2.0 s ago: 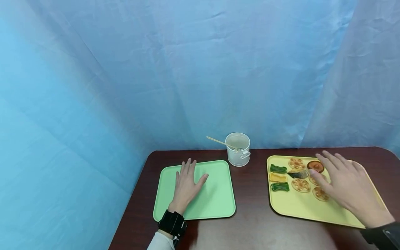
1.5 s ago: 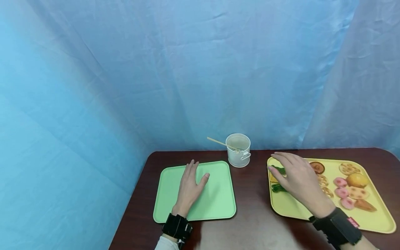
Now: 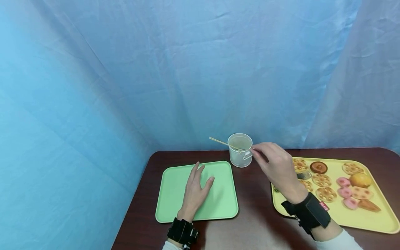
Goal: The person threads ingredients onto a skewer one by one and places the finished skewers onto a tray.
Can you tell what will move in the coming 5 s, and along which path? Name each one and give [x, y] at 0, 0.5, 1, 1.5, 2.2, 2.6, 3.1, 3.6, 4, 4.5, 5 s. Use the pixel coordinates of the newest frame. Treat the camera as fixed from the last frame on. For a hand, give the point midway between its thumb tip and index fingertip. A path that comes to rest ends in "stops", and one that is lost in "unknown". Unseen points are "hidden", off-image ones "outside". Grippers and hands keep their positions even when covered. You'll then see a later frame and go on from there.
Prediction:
wooden skewer: [235, 147] [265, 152] [273, 168] [266, 178] [264, 174] [268, 178] [265, 180] [255, 177] [249, 180] stops
green pepper piece: [276, 190] [276, 190] [276, 190] [276, 190] [276, 190] [276, 190] [276, 190] [276, 190] [284, 188] [286, 188] [289, 176]
left hand: [210, 171] [217, 171] [246, 178] [266, 178] [265, 180] [266, 187] [264, 188] [251, 187] [246, 188] stops
right hand: [252, 150] [281, 158] [276, 187] [268, 198] [276, 185] [272, 172] [270, 172] [287, 178] [286, 185] [289, 187] [288, 178]

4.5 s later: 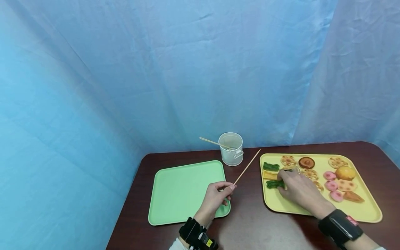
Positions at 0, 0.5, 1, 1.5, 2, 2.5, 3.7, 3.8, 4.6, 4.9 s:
wooden skewer: [239, 178] [240, 180] [241, 187] [244, 189] [243, 190] [244, 189] [248, 188] stops
green pepper piece: [274, 184] [276, 172] [275, 163] [273, 161] [270, 163] [268, 164] [259, 178] [257, 180] [251, 188] [248, 187]
left hand: [236, 187] [237, 188] [238, 193] [239, 197] [240, 197] [240, 196] [249, 192] stops
right hand: [279, 183] [278, 175] [279, 165] [277, 162] [272, 164] [270, 166] [262, 173] [260, 176] [253, 186] [261, 176]

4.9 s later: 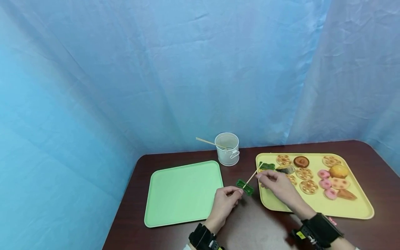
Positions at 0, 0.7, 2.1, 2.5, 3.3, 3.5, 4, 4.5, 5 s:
green pepper piece: [245, 187] [242, 188] [241, 190] [239, 191] [239, 196] stops
yellow pepper piece: [262, 173] [265, 175] [267, 172] [271, 164] [269, 160] [269, 160] [265, 164] stops
left hand: [244, 192] [241, 194] [241, 195] [238, 196] [239, 201] stops
right hand: [258, 175] [268, 173] [267, 173] [273, 164] [271, 160] stops

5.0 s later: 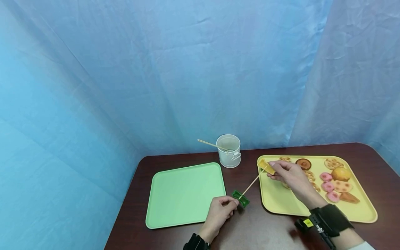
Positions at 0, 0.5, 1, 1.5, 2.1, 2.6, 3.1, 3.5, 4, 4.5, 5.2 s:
yellow pepper piece: [266, 167] [263, 170] [259, 176] [253, 183] [251, 186] [243, 184] stops
green pepper piece: [267, 168] [267, 168] [267, 168] [267, 168] [267, 168] [267, 168] [267, 168] [267, 168] [266, 168] [268, 165] [272, 161]
right hand: [270, 162] [267, 167] [262, 173] [257, 179] [254, 183] [267, 164] [269, 162] [267, 166] [268, 170] [268, 168] [275, 161]

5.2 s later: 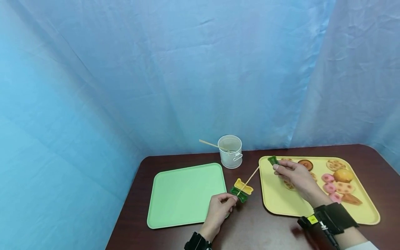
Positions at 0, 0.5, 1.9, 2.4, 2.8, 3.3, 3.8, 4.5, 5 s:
wooden skewer: [241, 191] [244, 192] [244, 193] [244, 193] [244, 193] [245, 192] [245, 192] [225, 190] [195, 190]
green pepper piece: [239, 194] [242, 196] [242, 197] [242, 197] [242, 196] [243, 196] [244, 196] [224, 193] [194, 193]
yellow pepper piece: [244, 186] [247, 189] [247, 189] [247, 189] [247, 188] [248, 188] [249, 188] [228, 187] [199, 186]
green pepper piece: [274, 162] [272, 160] [266, 163] [266, 167] [263, 170] [259, 176] [254, 181] [235, 181] [204, 180]
left hand: [239, 199] [241, 202] [241, 202] [241, 202] [242, 201] [242, 200] [242, 200] [222, 197] [194, 196]
right hand: [277, 162] [274, 163] [269, 164] [270, 163] [268, 167] [264, 173] [258, 178] [262, 175] [263, 174]

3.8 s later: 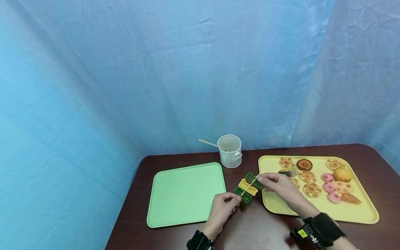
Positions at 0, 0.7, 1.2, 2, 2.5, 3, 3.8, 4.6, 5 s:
wooden skewer: [244, 192] [225, 189] [195, 190] [168, 193] [162, 196] stops
green pepper piece: [243, 195] [223, 193] [193, 193] [168, 194] [162, 196] [161, 197] hidden [161, 198] [161, 198]
yellow pepper piece: [248, 187] [228, 187] [198, 186] [170, 186] [162, 188] [161, 190] hidden [161, 191] [161, 191]
green pepper piece: [254, 181] [234, 180] [203, 179] [171, 178] [164, 181] [162, 183] hidden [161, 184] [161, 184]
left hand: [242, 200] [222, 196] [193, 195] [169, 197] [164, 200] [162, 205] [181, 177] [213, 180] [215, 183]
right hand: [258, 177] [262, 174] [263, 174] [263, 175] [263, 175] [264, 175] [265, 176] [246, 160] [232, 155]

